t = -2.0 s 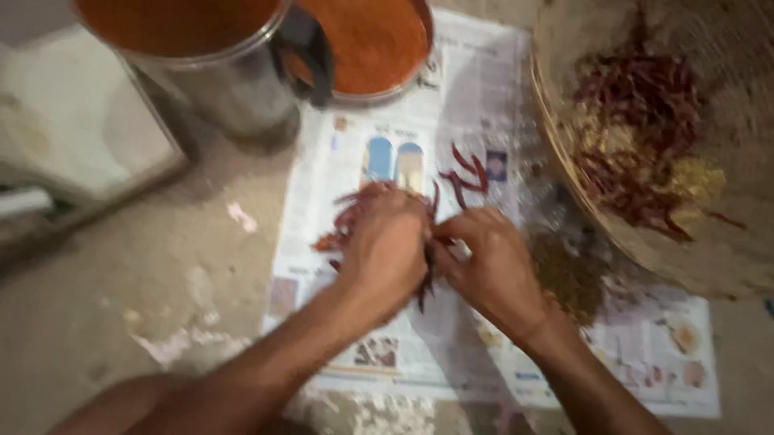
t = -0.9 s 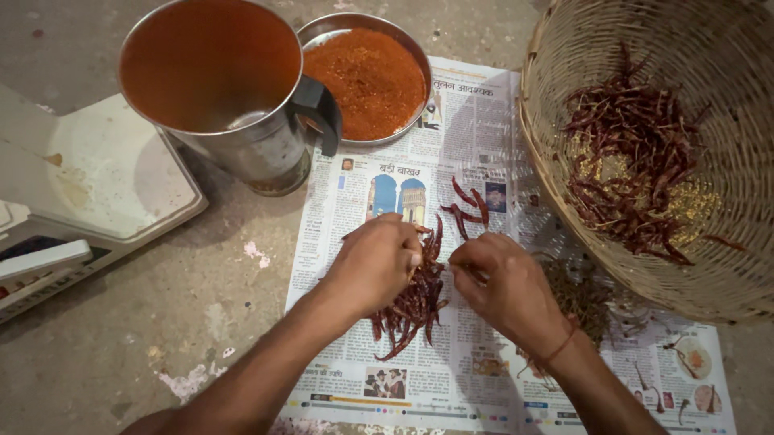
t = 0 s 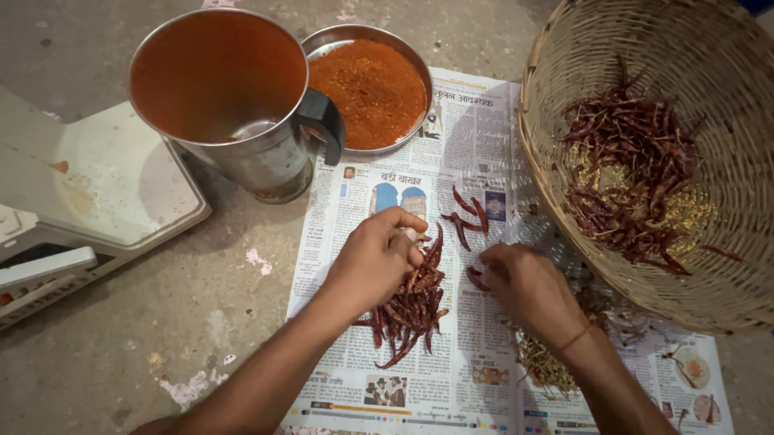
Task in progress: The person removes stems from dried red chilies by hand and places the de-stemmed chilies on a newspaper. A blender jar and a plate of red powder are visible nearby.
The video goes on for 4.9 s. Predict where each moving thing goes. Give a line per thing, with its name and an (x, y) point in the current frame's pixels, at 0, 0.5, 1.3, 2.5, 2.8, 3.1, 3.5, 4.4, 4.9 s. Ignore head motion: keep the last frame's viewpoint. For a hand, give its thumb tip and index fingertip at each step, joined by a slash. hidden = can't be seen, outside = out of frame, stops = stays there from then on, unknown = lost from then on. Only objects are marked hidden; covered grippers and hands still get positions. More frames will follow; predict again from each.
dried red chili: (481, 214) (481, 214) (483, 227) (455, 246) (449, 253) (443, 261) (437, 273) hidden hidden
left hand: (408, 234)/(422, 231) (409, 236)/(426, 232) (411, 245)/(433, 239) (436, 247)/(437, 245) (445, 256)/(442, 257) (439, 263)/(434, 263) (432, 271)/(428, 274) (418, 222)/(424, 237) (418, 230)/(427, 242)
right hand: (488, 273)/(481, 260) (465, 290)/(467, 280) (502, 263)/(493, 255) (464, 256)/(459, 248) (455, 263)/(450, 252) (450, 270)/(445, 259) (444, 284)/(440, 273) (491, 266)/(471, 234) (484, 268)/(461, 240)

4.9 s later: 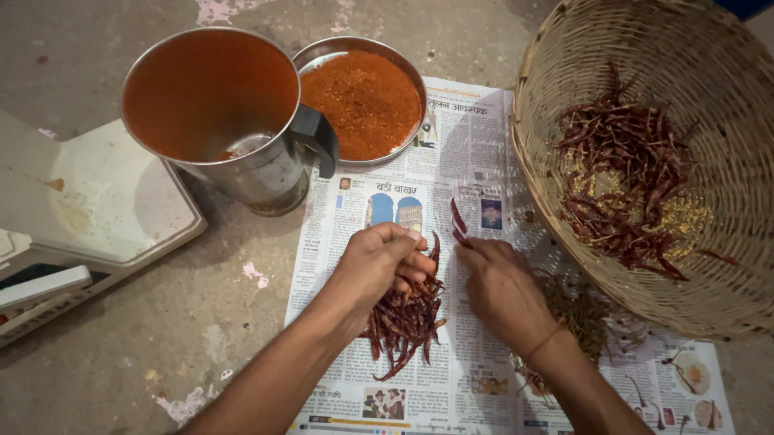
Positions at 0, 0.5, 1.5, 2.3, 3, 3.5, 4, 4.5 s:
curved dried red chili: (457, 215) (457, 215) (453, 264) hidden hidden hidden hidden hidden
thin dark red chili: (461, 239) (447, 255) (447, 255) hidden hidden hidden hidden hidden
dried red chili: hidden hidden hidden (439, 281) (443, 243) (440, 262) (437, 259) (431, 271)
left hand: (414, 239)/(424, 250) (407, 232)/(412, 241) (406, 233)/(414, 239) (412, 245)/(425, 240) (423, 245)/(423, 245) (440, 253)/(435, 259) (443, 258)/(434, 266) (425, 270)/(402, 271)
right hand: (482, 274)/(459, 246) (476, 274)/(456, 252) (465, 274)/(453, 252) (445, 302)/(440, 293) (455, 265)/(449, 261) (447, 271)/(441, 262) (446, 271)/(444, 270) (453, 269)/(447, 269)

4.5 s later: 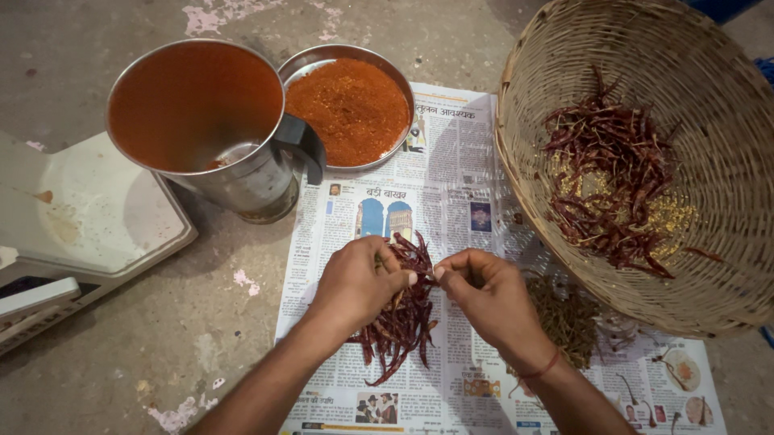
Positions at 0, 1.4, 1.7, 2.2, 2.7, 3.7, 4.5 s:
handful of dried red chilies: (597, 231) (597, 231) (597, 231) (597, 231) (597, 231) (587, 219) (602, 236)
left hand: (414, 276)/(391, 277) (368, 217)/(383, 218) (363, 226)/(372, 216) (377, 244)/(387, 237) (386, 245)/(390, 237) (394, 240)/(395, 235) (397, 246)/(399, 240)
right hand: (442, 274)/(437, 274) (439, 279)/(430, 288) (458, 301)/(460, 309) (509, 328)/(524, 345) (460, 308)/(438, 291) (584, 237)/(567, 189) (589, 238)/(592, 230)

